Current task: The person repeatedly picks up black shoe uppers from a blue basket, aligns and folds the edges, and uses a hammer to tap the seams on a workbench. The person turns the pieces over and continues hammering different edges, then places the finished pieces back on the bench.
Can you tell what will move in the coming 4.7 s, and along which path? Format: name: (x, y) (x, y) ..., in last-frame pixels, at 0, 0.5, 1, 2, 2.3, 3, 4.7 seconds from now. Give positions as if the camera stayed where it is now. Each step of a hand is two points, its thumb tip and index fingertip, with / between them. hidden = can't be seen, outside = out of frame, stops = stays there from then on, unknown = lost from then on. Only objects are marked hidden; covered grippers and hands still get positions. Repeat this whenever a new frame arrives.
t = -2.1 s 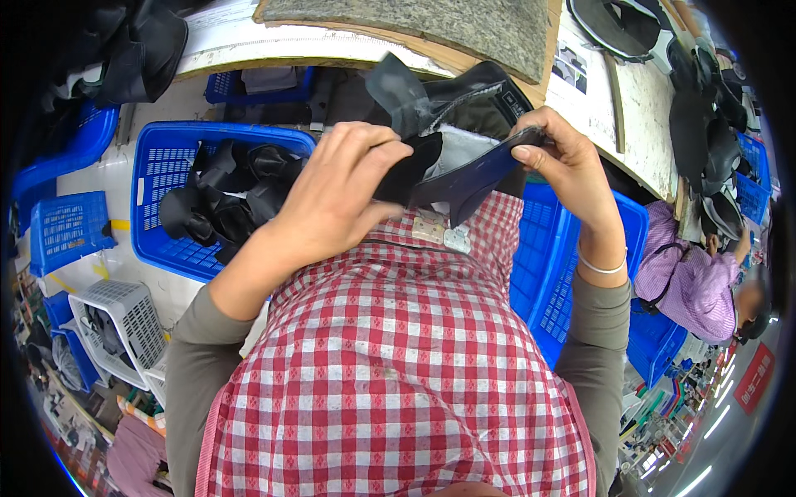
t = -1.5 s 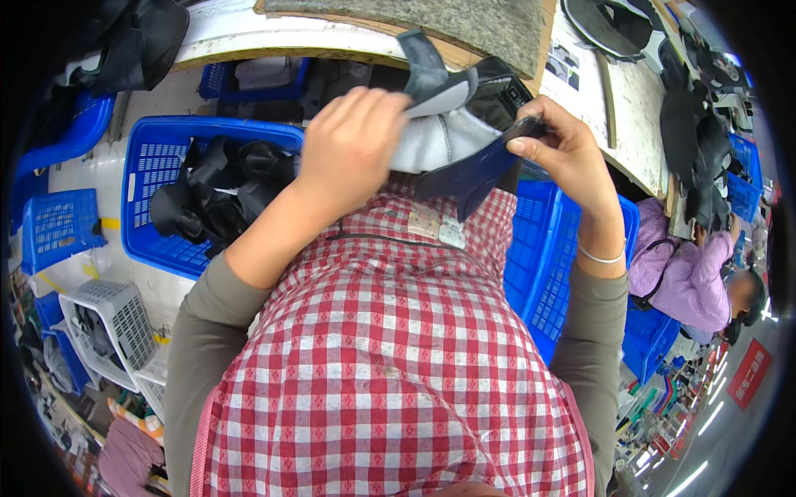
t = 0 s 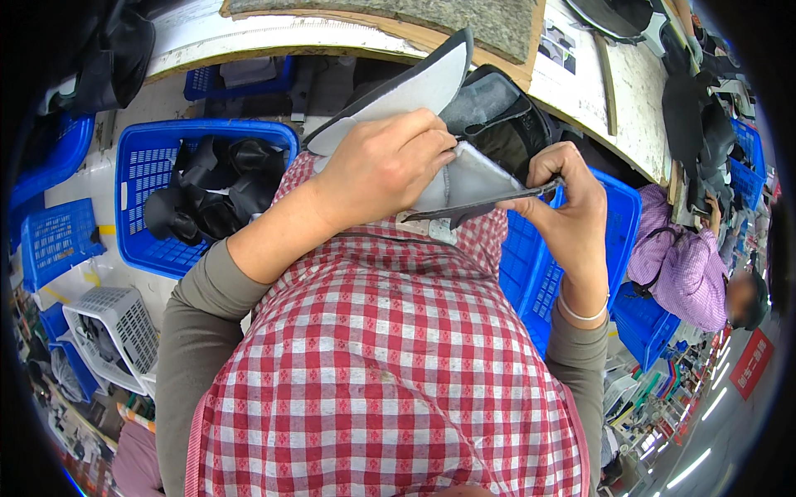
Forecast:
black shoe upper with grey lining: (458, 137) (457, 138) (448, 150) (435, 164) (429, 135) (424, 149) (422, 165)
left hand: (442, 156)/(446, 145) (438, 149)/(437, 146) (430, 181)/(442, 156) (386, 228)/(419, 212) (431, 175)/(450, 164) (381, 144)/(395, 128) (404, 146)/(414, 143)
right hand: (498, 203)/(538, 183) (496, 207)/(532, 187) (501, 204)/(522, 180) (486, 212)/(497, 197) (493, 195)/(494, 182) (430, 147)/(421, 130) (436, 158)/(446, 137)

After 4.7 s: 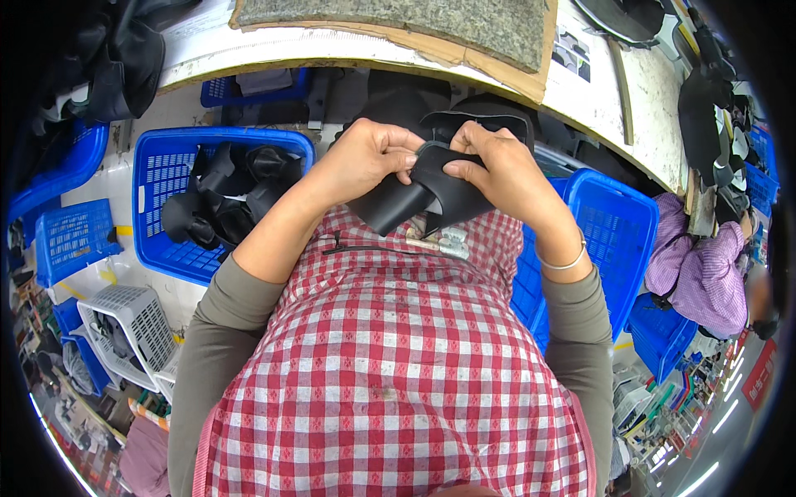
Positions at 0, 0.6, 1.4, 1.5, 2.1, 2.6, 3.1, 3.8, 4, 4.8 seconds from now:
black shoe upper with grey lining: (435, 176) (436, 170) (433, 172) (433, 173) (429, 181) (429, 176) (434, 175) (446, 185) (448, 182) outside
left hand: (417, 157)/(428, 154) (398, 160)/(401, 151) (428, 174)/(437, 157) (430, 173)/(440, 150) (431, 167)/(442, 157) (437, 142)/(447, 141) (437, 153)/(450, 147) (423, 189)/(429, 175) (420, 186)/(423, 170) (381, 4)/outside
right hand: (450, 170)/(460, 148) (463, 172)/(478, 141) (453, 170)/(468, 146) (453, 172)/(467, 151) (471, 172)/(484, 167) (467, 171)/(483, 166) (469, 164)/(479, 159) (491, 167)/(485, 176) (479, 202)/(485, 190) (572, 105)/(575, 87)

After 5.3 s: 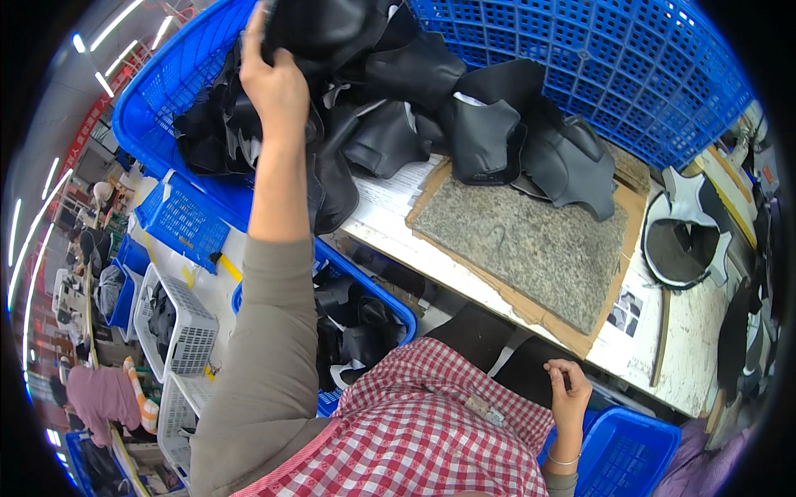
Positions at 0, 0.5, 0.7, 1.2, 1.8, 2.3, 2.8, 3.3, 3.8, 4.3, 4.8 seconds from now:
black shoe upper with grey lining: (321, 27) (281, 67) (285, 52) (285, 52) hidden hidden hidden hidden hidden hidden hidden
black shoe upper with grey lining: (684, 234) (684, 234) (684, 234) (681, 232) (590, 335) (580, 288) (566, 289) (565, 289) (556, 254) (527, 224) (522, 225)
left hand: (290, 43)/(269, 6) (285, 92)/(257, 73) (268, 100)/(245, 77) (362, 159)/(364, 136) (558, 323)/(564, 288) (525, 308)/(537, 290) (505, 305)/(524, 308) (500, 298)/(525, 299) (515, 215)/(525, 195) (533, 296)/(540, 264) (525, 220)/(536, 209)
right hand: (554, 368)/(552, 364) (560, 352)/(557, 349) (612, 322)/(615, 313) (697, 196)/(691, 207) (552, 333)/(558, 302) (594, 360)/(583, 337) (671, 319)/(672, 288) (572, 301)/(583, 281) (580, 266)/(582, 250) (558, 225)/(560, 214) (554, 216)/(557, 208)

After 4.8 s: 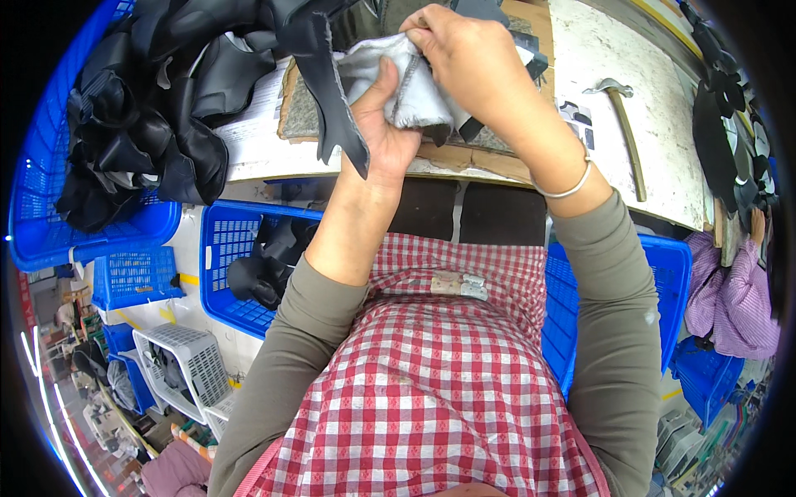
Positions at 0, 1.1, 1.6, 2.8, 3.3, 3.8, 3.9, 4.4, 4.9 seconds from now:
black shoe upper with grey lining: (386, 68) (401, 95) (387, 101) (391, 154) (394, 133) (456, 39) (442, 63) (437, 88) (439, 79)
left hand: (383, 61)/(399, 47) (453, 265)/(453, 255) (311, 159)/(317, 151) (369, 226)/(375, 191) (366, 205)/(383, 190) (438, 331)/(436, 316) (473, 211)/(500, 187) (455, 177)/(473, 169) (425, 134)/(466, 100)
right hand: (413, 39)/(414, 29) (426, 53)/(421, 50) (430, 107)/(423, 92) (446, 200)/(440, 188) (456, 185)/(446, 173) (552, 72)/(522, 57) (522, 110)/(504, 101) (512, 134)/(489, 127) (485, 104)/(469, 107)

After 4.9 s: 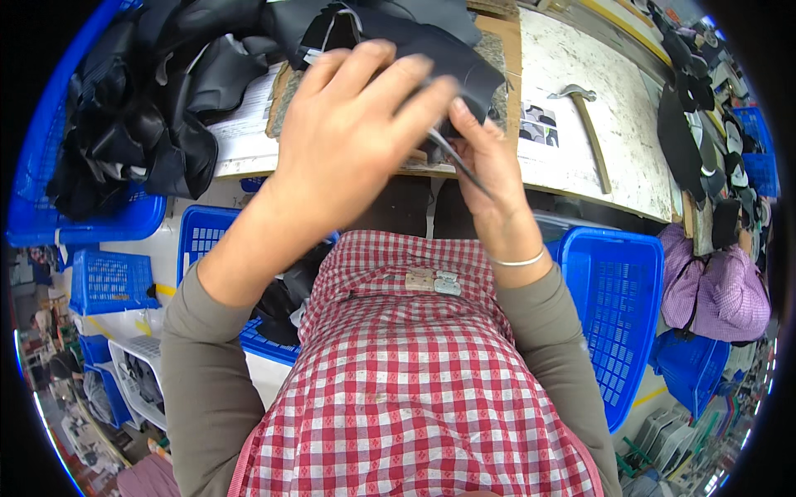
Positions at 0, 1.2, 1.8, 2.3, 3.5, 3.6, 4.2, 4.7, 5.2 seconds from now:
black shoe upper with grey lining: (417, 75) (356, 113) (421, 247) (431, 236) (441, 241) (441, 241) (439, 240) (427, 258) (453, 278)
left hand: (403, 117)/(438, 86) (345, 131)/(351, 118) (347, 213)/(366, 231) (396, 251)/(405, 223) (414, 265)/(438, 249) (413, 263)/(439, 248) (423, 253)/(438, 247) (426, 236)/(427, 232) (448, 255)/(460, 251)
right hand: (455, 99)/(441, 103) (399, 117)/(402, 127) (470, 284)/(473, 284) (454, 279)/(451, 273) (442, 261)/(463, 262) (442, 262)/(462, 263) (440, 261)/(454, 258) (432, 256)/(451, 246) (471, 292)/(469, 279)

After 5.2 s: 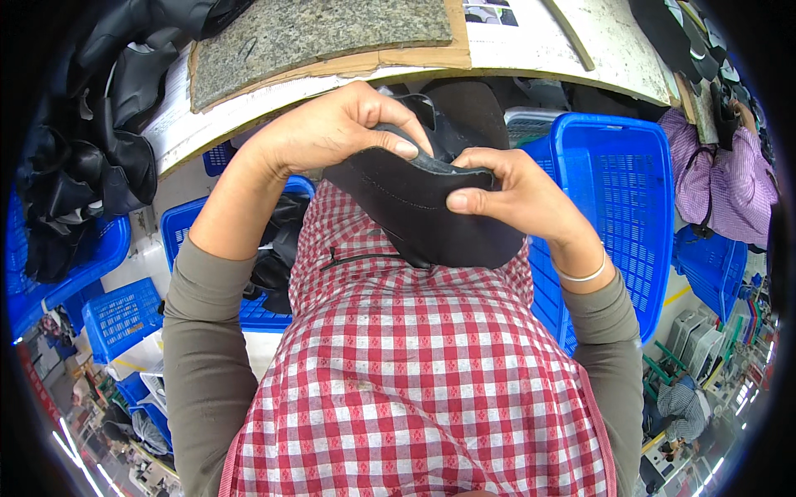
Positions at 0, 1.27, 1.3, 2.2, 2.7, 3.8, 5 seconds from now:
left hand: (407, 165)/(422, 158) (397, 166)/(393, 144) (396, 167)/(393, 146) (401, 174)/(397, 158) (398, 182)/(388, 170) (398, 206)/(389, 190) (400, 182)/(388, 172)
right hand: (449, 203)/(445, 189) (408, 191)/(434, 156) (409, 191)/(435, 157) (413, 192)/(428, 171) (422, 181)/(444, 170) (414, 141)/(408, 164) (399, 199)/(416, 160)

